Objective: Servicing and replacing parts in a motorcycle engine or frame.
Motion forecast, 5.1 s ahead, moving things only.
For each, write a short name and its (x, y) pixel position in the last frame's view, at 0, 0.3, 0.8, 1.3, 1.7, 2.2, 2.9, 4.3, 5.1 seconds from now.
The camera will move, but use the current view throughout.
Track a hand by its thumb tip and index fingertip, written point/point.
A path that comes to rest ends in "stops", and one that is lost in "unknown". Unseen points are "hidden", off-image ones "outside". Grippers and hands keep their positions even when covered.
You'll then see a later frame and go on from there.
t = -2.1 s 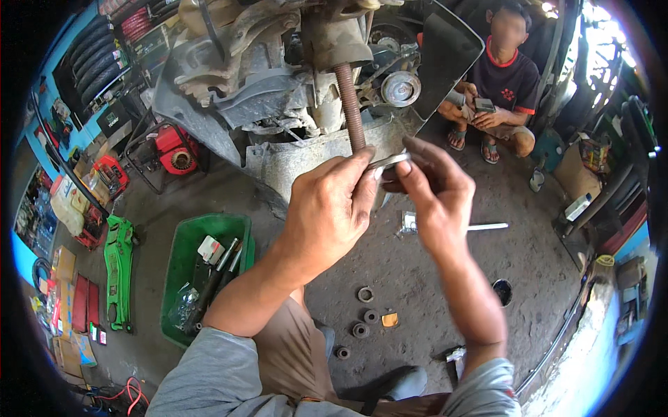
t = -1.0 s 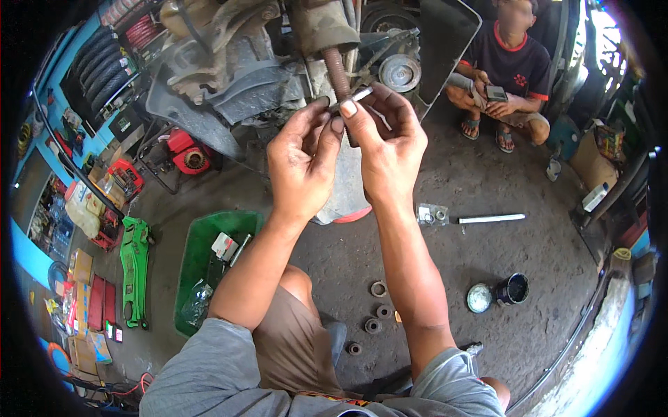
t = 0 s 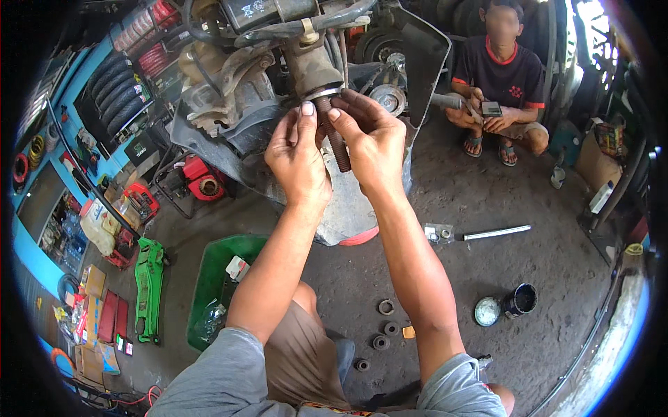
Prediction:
left hand: (307, 108)/(312, 104) (310, 106)/(310, 105) (310, 99)/(312, 103) (315, 94)/(321, 98) (307, 102)/(316, 98) (298, 98)/(315, 95) (303, 100)/(313, 102) (305, 109)/(309, 109) (299, 107)/(305, 107)
right hand: (338, 109)/(345, 95) (340, 101)/(344, 91) (340, 90)/(343, 90) (345, 88)/(349, 88) (341, 91)/(347, 90) (344, 92)/(349, 88) (331, 98)/(346, 88) (338, 96)/(341, 86) (333, 106)/(340, 98)

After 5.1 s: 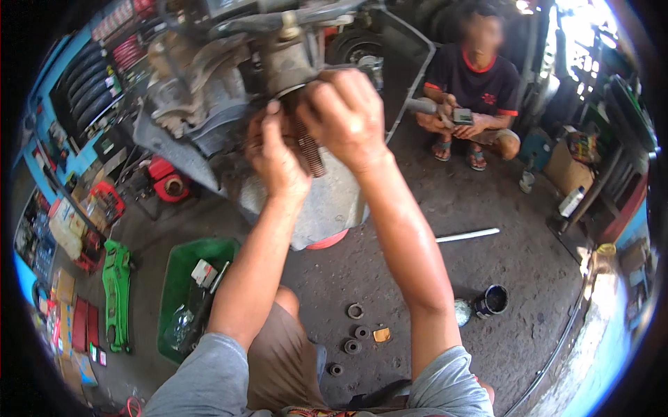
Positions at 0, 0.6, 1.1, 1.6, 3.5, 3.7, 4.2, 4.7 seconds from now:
thick dark metal disc with center hole: (352, 346) (352, 346) (352, 346) (352, 346) (356, 339) (340, 264) (327, 179) (347, 181)
left hand: (272, 106)/(278, 107) (278, 106)/(284, 107) (278, 106)/(284, 106) (279, 106)/(287, 104) (283, 57)/(291, 54) (274, 102)/(275, 99) stops
right hand: (308, 107)/(316, 99) (311, 107)/(307, 90) (312, 105)/(308, 90) (312, 107)/(309, 91) (355, 351)/(354, 343) (334, 286)/(345, 257) (319, 197)/(356, 162) (382, 191)/(351, 169)

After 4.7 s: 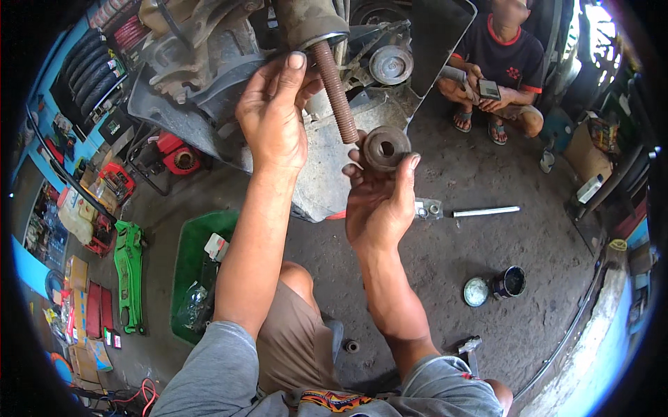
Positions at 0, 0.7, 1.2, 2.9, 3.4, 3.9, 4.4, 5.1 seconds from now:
thick dark metal disc with center hole: (386, 148) (356, 145) (355, 144) (399, 154) (398, 240) (413, 239) (444, 224) (449, 229)
worn dark bearing race ring: (373, 285) (373, 285) (373, 285) (373, 285) (373, 285) (373, 285) (387, 268) (407, 238)
left hand: (296, 57)/(296, 56) (297, 57)/(297, 54) (295, 59)/(298, 50) (309, 52)/(311, 52) unknown
right hand: (416, 160)/(380, 134) (334, 161)/(379, 127) (335, 160)/(372, 126) (419, 162)/(396, 142) (388, 242)/(400, 233) (427, 232)/(408, 233) (459, 244)/(449, 218) (447, 251)/(465, 216)

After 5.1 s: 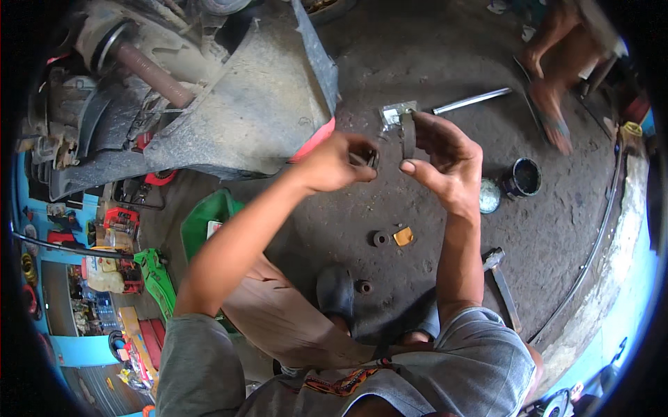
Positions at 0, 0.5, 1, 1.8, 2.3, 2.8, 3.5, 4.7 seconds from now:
thick dark metal disc with center hole: (408, 137) (355, 160) (350, 170) (340, 181) (331, 183) (316, 175) (314, 166) (332, 157)
worn dark bearing race ring: (373, 160) (329, 166) (328, 171) (330, 180) (323, 181) (301, 172) (299, 165) (328, 157)
left hand: (375, 176)/(377, 153) (323, 188)/(338, 135) (328, 199)/(337, 143) (321, 209)/(332, 155) (315, 212)/(330, 160) (289, 187)/(317, 143) (284, 178)/(320, 137) (316, 184)/(319, 134)
right hand: (403, 168)/(416, 115) (352, 195)/(367, 133) (345, 208)/(355, 143) (334, 216)/(341, 155) (327, 216)/(336, 157) (311, 209)/(335, 134) (311, 198)/(338, 122) (332, 184)/(347, 119)

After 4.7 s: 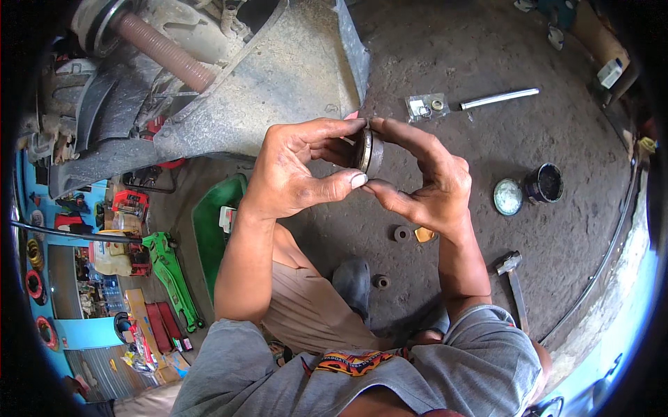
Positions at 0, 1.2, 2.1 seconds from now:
thick dark metal disc with center hole: (374, 154) (337, 158) hidden
worn dark bearing race ring: (364, 151) (317, 152) (371, 213)
left hand: (355, 183)/(358, 126) (298, 169)/(346, 124) (350, 176)/(332, 147)
right hand: (370, 183)/(394, 113) (344, 190)/(369, 114) (471, 139)/(467, 79)

